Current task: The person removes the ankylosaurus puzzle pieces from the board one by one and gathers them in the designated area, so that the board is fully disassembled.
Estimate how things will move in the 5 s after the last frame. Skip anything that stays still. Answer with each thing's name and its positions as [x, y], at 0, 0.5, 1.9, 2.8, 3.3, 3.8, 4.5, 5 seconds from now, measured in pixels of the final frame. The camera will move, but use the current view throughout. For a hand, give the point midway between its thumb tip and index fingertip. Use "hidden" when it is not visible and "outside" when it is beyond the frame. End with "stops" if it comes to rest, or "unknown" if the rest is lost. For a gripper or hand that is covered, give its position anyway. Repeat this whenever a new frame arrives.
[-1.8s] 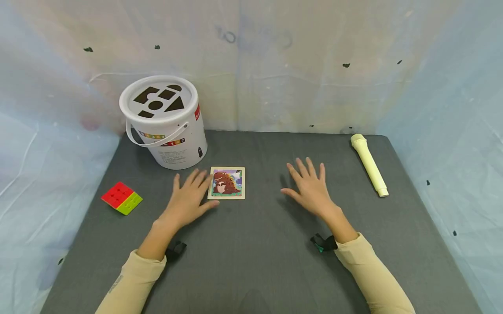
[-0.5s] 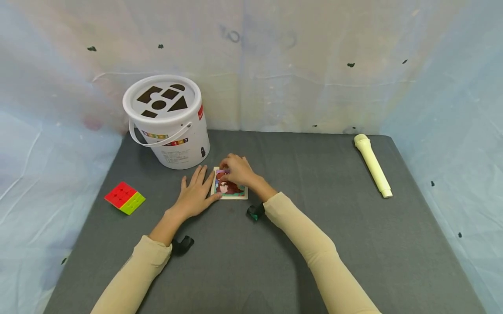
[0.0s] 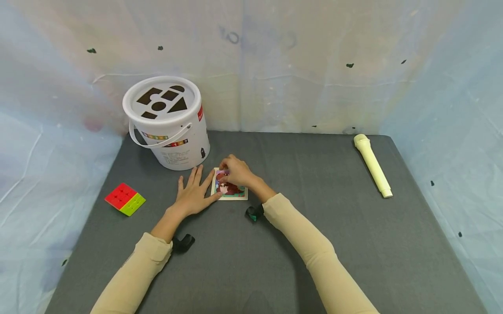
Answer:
pink and red-brown corner puzzle piece: [222, 175] [222, 174] [253, 167] [257, 170] stops
lilac and brown edge puzzle piece: [230, 175] [230, 175] [230, 175] [230, 175] [230, 172] [238, 167] [271, 170] [272, 171]
right hand: [216, 176] [215, 175] [247, 164] [225, 173] [221, 177] [232, 166] [266, 169] [260, 170]

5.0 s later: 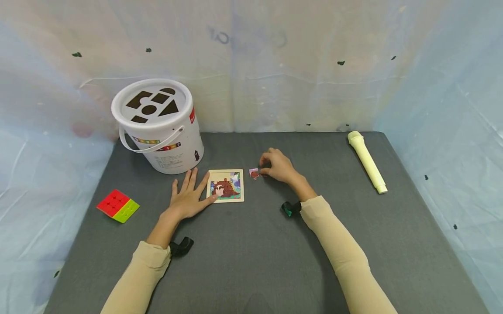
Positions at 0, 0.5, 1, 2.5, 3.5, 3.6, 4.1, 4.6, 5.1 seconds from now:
lilac and white corner puzzle piece: [235, 177] [235, 177] [239, 172] [279, 173] stops
dinosaur face puzzle piece: [217, 186] [217, 186] [217, 186] [217, 186] [216, 186] [216, 186] [219, 181] [256, 182] [256, 183]
right hand: [255, 170] [227, 181] [235, 166] [275, 172] [212, 185] [212, 185] [214, 178] [251, 180] [251, 183]

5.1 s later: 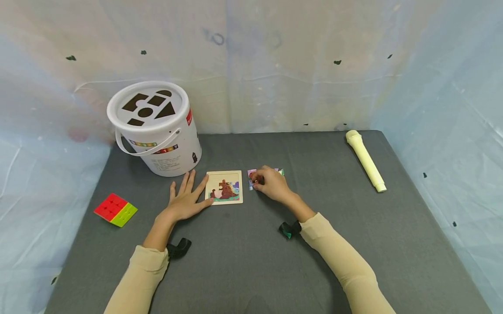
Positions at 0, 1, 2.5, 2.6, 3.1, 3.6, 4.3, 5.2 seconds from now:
brown dinosaur body puzzle piece: [225, 187] [225, 186] [264, 173] [266, 175] [270, 183] stops
right hand: [250, 184] [222, 184] [252, 176] [257, 178] [264, 183] [262, 187] [230, 186] [232, 182]

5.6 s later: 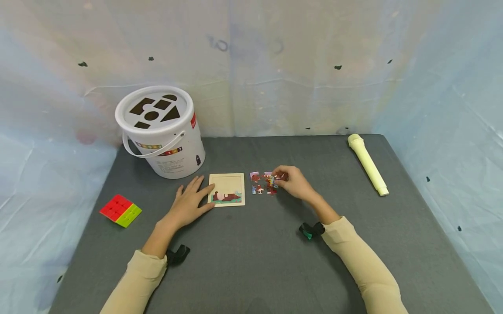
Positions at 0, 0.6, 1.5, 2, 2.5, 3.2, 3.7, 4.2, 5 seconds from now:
blue and purple edge puzzle piece: [276, 180] [286, 187] stops
green and brown corner puzzle piece: [217, 198] [217, 198] [217, 198] [217, 198] [217, 198] [218, 197] [219, 197] [255, 201] [258, 205]
right hand: [269, 180] [280, 188] [247, 188] [213, 196] [212, 199] [211, 195] [215, 194] [249, 198] [250, 206]

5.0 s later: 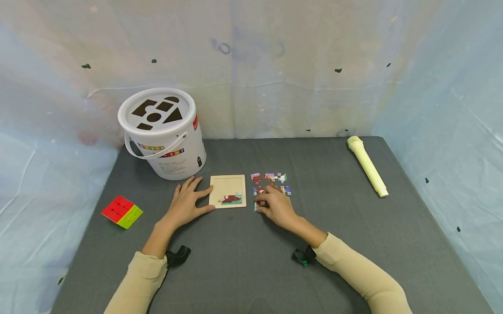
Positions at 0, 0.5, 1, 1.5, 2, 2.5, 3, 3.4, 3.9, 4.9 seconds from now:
dinosaur legs edge puzzle piece: [227, 200] [227, 200] [227, 199] [227, 200] [245, 198] [274, 203] [274, 206] [274, 206] hidden hidden
right hand: [252, 207] [241, 200] [222, 198] [222, 198] [244, 194] [271, 202] [269, 207] [268, 207] [244, 196] [231, 202]

